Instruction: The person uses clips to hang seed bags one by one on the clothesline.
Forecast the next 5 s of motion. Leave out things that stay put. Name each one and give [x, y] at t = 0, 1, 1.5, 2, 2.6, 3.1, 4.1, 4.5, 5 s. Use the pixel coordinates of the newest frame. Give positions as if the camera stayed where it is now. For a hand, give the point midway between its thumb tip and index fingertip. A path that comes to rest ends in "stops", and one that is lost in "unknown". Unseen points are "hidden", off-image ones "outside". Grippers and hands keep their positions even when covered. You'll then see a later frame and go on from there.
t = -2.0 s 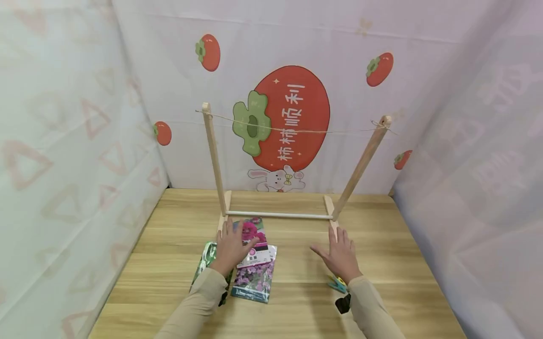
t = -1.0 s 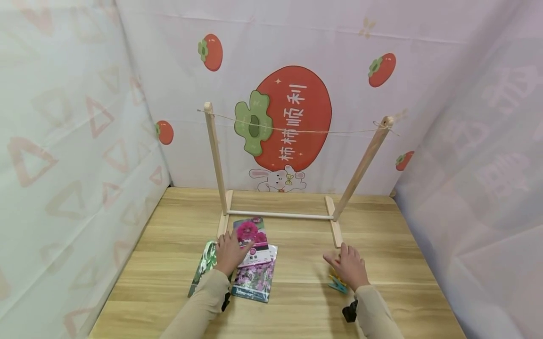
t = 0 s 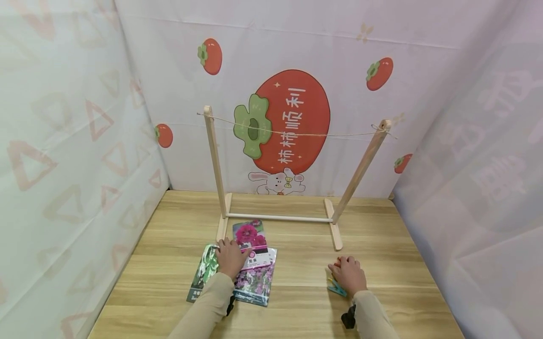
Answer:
magenta flower seed packet: [252, 245] [252, 245] [251, 244] [249, 245] [250, 245] [249, 241] [249, 230] [250, 227] [249, 222]
red clothespin: hidden hidden hidden hidden [340, 257] [340, 252] [339, 240] [337, 233] [333, 223]
left hand: [242, 248] [240, 247] [238, 245] [237, 245] [237, 243] [237, 240] [237, 231] [237, 226] [235, 221]
right hand: [336, 266] [335, 264] [336, 265] [339, 267] [338, 262] [335, 254] [335, 239] [333, 234] [331, 222]

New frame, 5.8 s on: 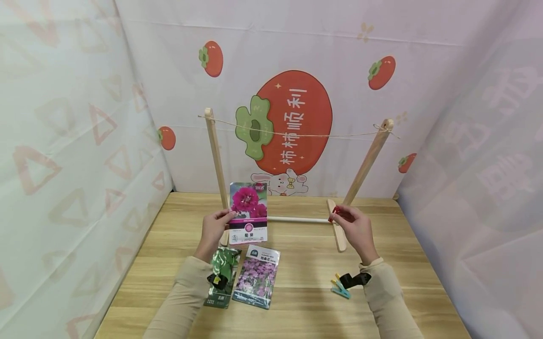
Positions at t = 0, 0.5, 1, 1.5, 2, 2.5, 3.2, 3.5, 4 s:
magenta flower seed packet: [249, 213] [249, 207] [248, 198] [245, 190] [242, 182] [241, 175] [243, 168] [246, 167] [248, 166]
red clothespin: [333, 214] [332, 205] [328, 192] [317, 182] [310, 163] [304, 148] [288, 130] [276, 126] [259, 120]
left hand: [233, 213] [234, 207] [232, 198] [229, 190] [225, 183] [223, 176] [225, 169] [228, 167] [230, 167]
right hand: [334, 212] [331, 204] [328, 191] [317, 179] [309, 160] [304, 143] [288, 123] [275, 117] [258, 109]

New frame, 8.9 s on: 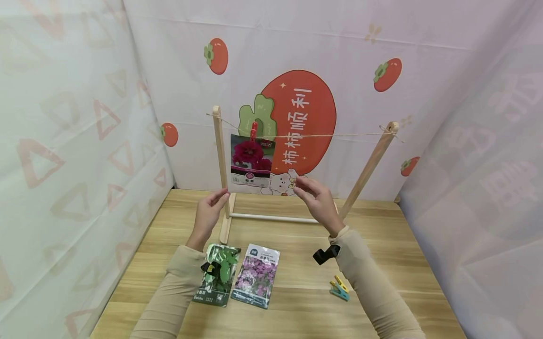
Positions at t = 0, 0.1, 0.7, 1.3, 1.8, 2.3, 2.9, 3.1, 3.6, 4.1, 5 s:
left hand: [228, 192] [228, 193] [224, 205] [221, 214] [220, 223] [217, 230] [216, 239] [215, 240] [214, 252] [216, 260] [212, 258]
right hand: [295, 185] [296, 186] [307, 205] [319, 223] [323, 235] [327, 246] [330, 259] [331, 263] [336, 274] [336, 284] [332, 286]

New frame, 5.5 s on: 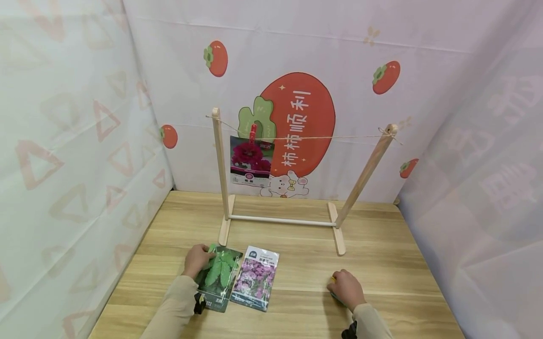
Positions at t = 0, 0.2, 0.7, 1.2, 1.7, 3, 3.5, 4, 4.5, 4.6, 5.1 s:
green leaf seed packet: [217, 278] [216, 278] [214, 278] [213, 276] [210, 273] [217, 255] [220, 246] [222, 238] [223, 236] [224, 236] [227, 227]
yellow clothespin: [333, 280] [333, 280] [334, 277] [337, 275] [337, 272] [338, 257] [338, 253] [343, 244] [343, 238] [343, 238] [346, 231]
left hand: [211, 255] [210, 254] [208, 254] [204, 253] [201, 249] [203, 232] [205, 226] [205, 220] [206, 219] [206, 217] [210, 209]
right hand: [333, 286] [333, 285] [334, 283] [334, 278] [334, 274] [336, 260] [337, 255] [342, 246] [341, 240] [341, 239] [344, 232]

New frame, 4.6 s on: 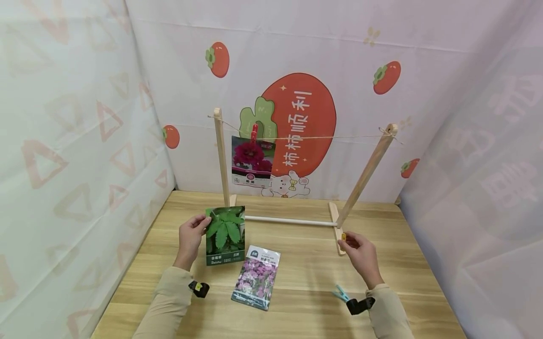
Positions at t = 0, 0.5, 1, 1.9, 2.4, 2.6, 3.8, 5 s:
green leaf seed packet: [226, 235] [229, 226] [231, 221] [240, 213] [244, 209] [246, 207] [257, 197] [287, 184]
yellow clothespin: [344, 237] [347, 230] [348, 222] [352, 210] [352, 205] [350, 204] [351, 186] [339, 158]
left hand: [208, 217] [212, 208] [213, 202] [222, 194] [226, 191] [228, 189] [239, 179] [269, 164]
right hand: [342, 239] [346, 231] [348, 224] [353, 211] [351, 206] [351, 203] [353, 184] [342, 155]

